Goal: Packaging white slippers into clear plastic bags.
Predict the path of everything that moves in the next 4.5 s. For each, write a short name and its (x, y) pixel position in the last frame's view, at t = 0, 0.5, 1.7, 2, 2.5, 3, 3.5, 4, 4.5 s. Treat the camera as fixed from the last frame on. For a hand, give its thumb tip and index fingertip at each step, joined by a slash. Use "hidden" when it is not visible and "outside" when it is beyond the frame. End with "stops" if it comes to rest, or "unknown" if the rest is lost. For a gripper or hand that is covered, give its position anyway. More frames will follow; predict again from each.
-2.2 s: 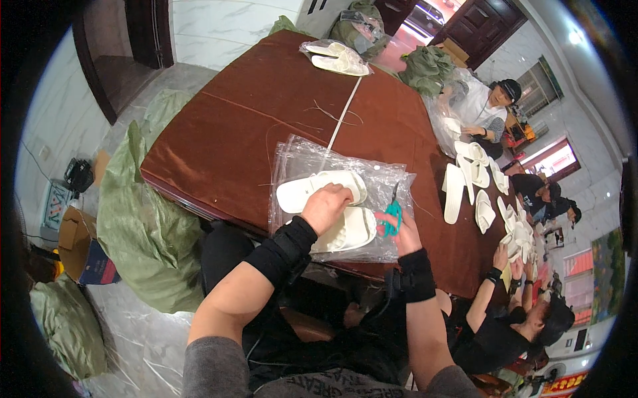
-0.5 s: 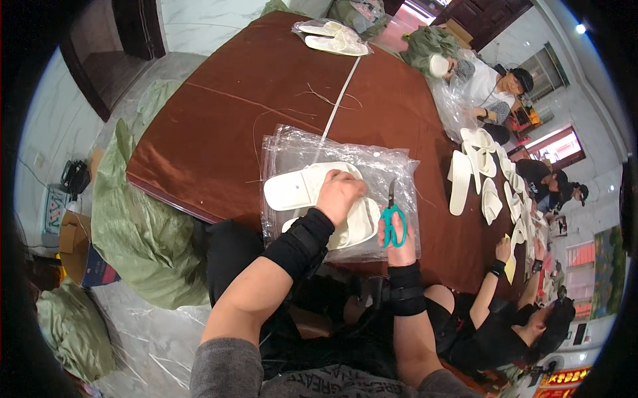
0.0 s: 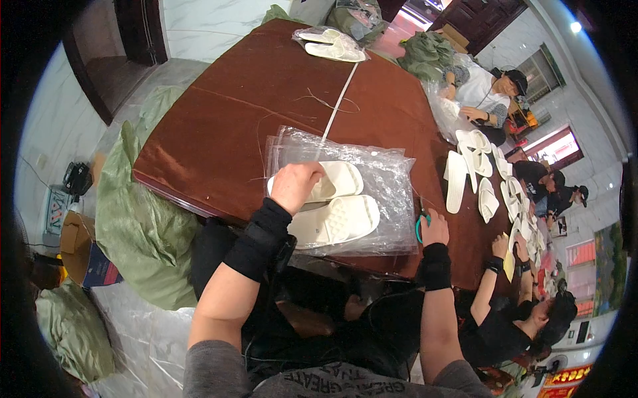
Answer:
white slipper: (324, 182) (324, 182) (312, 183) (331, 187) (318, 177) (314, 177) (315, 162) (315, 188) (498, 193)
white slipper: (334, 222) (329, 225) (336, 230) (357, 246) (410, 250) (348, 235) (327, 221) (320, 236) (488, 221)
clear plastic bag: (371, 189) (371, 189) (371, 189) (371, 189) (380, 191) (394, 192) (401, 203) stops
left hand: (320, 175)/(321, 173) (323, 201)/(323, 198) (213, 234)/(210, 216) (315, 203)/(319, 189) (305, 200)/(312, 182) (309, 205)/(307, 187) (307, 220)/(311, 208) (290, 218)/(317, 214) (320, 226)/(319, 207)
right hand: (421, 218)/(428, 210) (361, 227)/(355, 212) (352, 202)/(347, 192) (380, 218)/(368, 204) (411, 236)/(410, 226) (383, 238)/(380, 230) (360, 220)/(356, 217) (353, 222)/(347, 219) (512, 226)/(514, 219)

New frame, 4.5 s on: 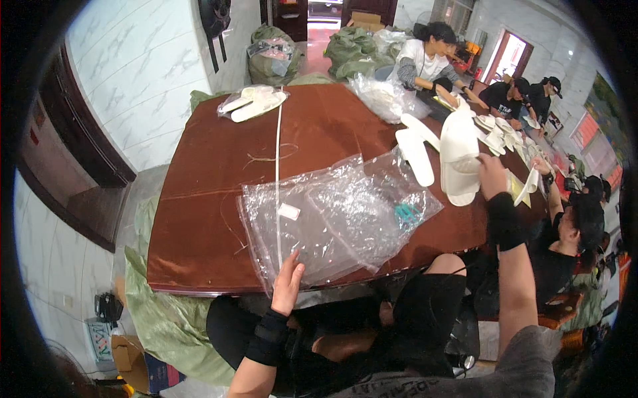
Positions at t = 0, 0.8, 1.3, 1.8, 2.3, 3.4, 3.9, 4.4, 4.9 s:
white slipper: (459, 141) (442, 149) stops
white slipper: (461, 174) (440, 162) stops
clear plastic bag: (375, 207) (328, 216) (315, 219) (314, 223) (322, 227) stops
thin clear plastic strip: hidden hidden hidden hidden (345, 131) (185, 363) hidden hidden hidden
left hand: (301, 267)/(295, 251) (256, 261)/(250, 249) (299, 262)/(294, 246) (298, 263)/(294, 243) (304, 262)/(298, 243) (317, 261)/(310, 241) (287, 256)/(285, 238) (299, 262)/(297, 241) (299, 264)/(295, 242)
right hand: (482, 165)/(480, 157) (331, 259)/(313, 249) (324, 226)/(313, 205) (395, 197)/(389, 185) (353, 144)/(352, 144) (183, 356)/(180, 354) (281, 251)/(268, 244) (457, 267)/(454, 256) (459, 265)/(454, 258)

